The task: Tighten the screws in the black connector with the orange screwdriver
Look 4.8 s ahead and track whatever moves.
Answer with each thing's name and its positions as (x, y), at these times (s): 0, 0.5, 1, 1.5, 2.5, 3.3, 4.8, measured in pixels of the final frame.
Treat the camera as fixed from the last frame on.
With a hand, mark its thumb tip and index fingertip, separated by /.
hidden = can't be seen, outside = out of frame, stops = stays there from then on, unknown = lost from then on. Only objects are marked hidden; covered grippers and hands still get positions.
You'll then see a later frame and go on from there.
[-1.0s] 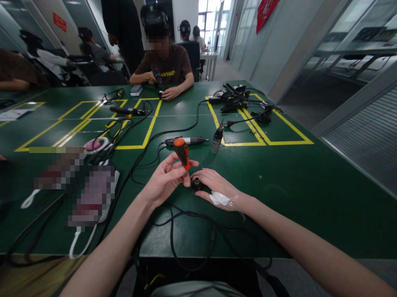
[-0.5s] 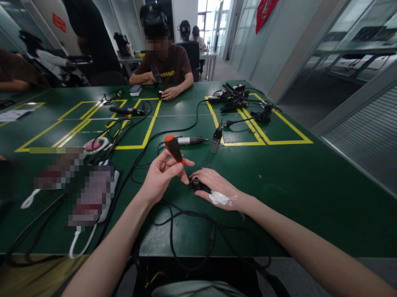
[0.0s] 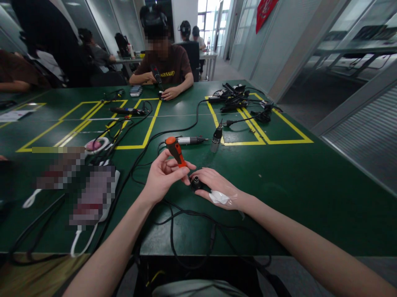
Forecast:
orange and black screwdriver: (180, 159) (188, 160) (189, 160) (191, 157) (192, 159) (197, 156) (202, 150)
left hand: (189, 170)/(181, 161) (187, 168)/(190, 163) (184, 167)/(191, 162) (184, 166)/(192, 160) (193, 168)/(193, 163) (209, 167)/(189, 166) (213, 161)/(207, 168)

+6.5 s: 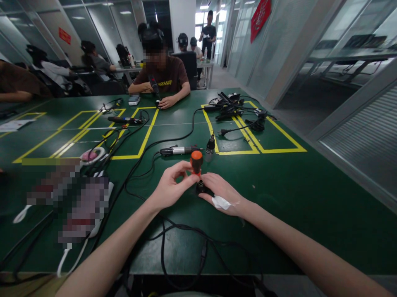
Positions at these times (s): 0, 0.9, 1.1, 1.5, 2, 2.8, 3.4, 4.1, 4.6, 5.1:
orange and black screwdriver: (197, 169) (193, 165) (196, 165) (192, 162) (195, 165) (193, 163) (195, 165) (197, 167) (197, 168) (195, 172)
left hand: (200, 176)/(197, 173) (194, 171)/(201, 167) (196, 172)/(196, 167) (193, 168)/(198, 167) (195, 170)/(199, 169) (194, 171)/(197, 166) (199, 175)/(197, 168) (201, 178)/(199, 168) (200, 180)/(198, 168) (203, 186)/(193, 174)

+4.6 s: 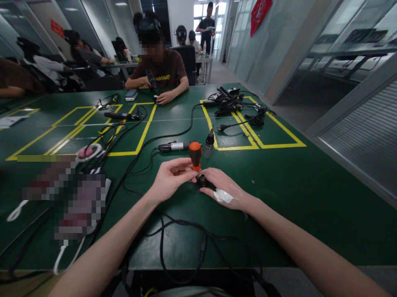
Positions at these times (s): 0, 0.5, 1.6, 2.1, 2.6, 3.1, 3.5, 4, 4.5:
left hand: (199, 175)/(196, 163) (202, 181)/(192, 170) (200, 174)/(199, 169) (201, 173)/(198, 168) (201, 175)/(193, 169) (201, 174)/(195, 169) (200, 172)/(198, 170) (201, 175)/(198, 170) (200, 177)/(193, 170)

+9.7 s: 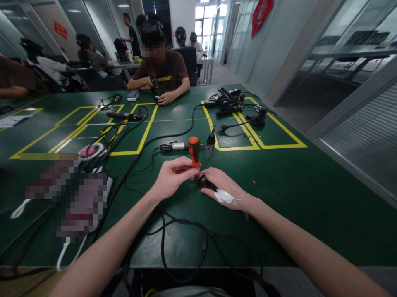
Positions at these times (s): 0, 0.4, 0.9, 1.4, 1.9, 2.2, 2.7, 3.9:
orange and black screwdriver: (195, 158) (189, 158) (188, 161) (190, 160) (192, 159) (189, 160) (189, 157) (184, 177)
left hand: (201, 174)/(197, 169) (200, 172)/(194, 166) (202, 175)/(191, 168) (201, 174)/(194, 171) (200, 172)/(200, 172) (202, 175)/(192, 169) (200, 172)/(194, 169) (192, 181)/(190, 159)

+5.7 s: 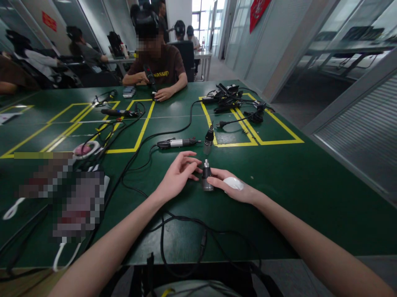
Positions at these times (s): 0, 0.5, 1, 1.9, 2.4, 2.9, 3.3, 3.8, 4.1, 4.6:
black connector with metal tip: (207, 177) (203, 173) (209, 172) (206, 170) (207, 173) (197, 178) (196, 177) (213, 171) (213, 174) (211, 176)
left hand: (196, 163)/(197, 157) (203, 174)/(197, 170) (206, 185)/(205, 173) (202, 171)/(201, 166) (195, 165)/(203, 167) (195, 167)/(198, 170) (196, 169)/(202, 169) (199, 167)/(203, 171) (206, 177)/(208, 178) (202, 177)/(208, 178)
right hand: (205, 179)/(199, 182) (205, 175)/(206, 178) (207, 175)/(204, 171) (203, 172)/(201, 170) (210, 178)/(204, 170) (200, 183)/(196, 180) (197, 178)/(197, 180) (214, 168)/(211, 169) (213, 170)/(210, 175) (210, 171)/(208, 179)

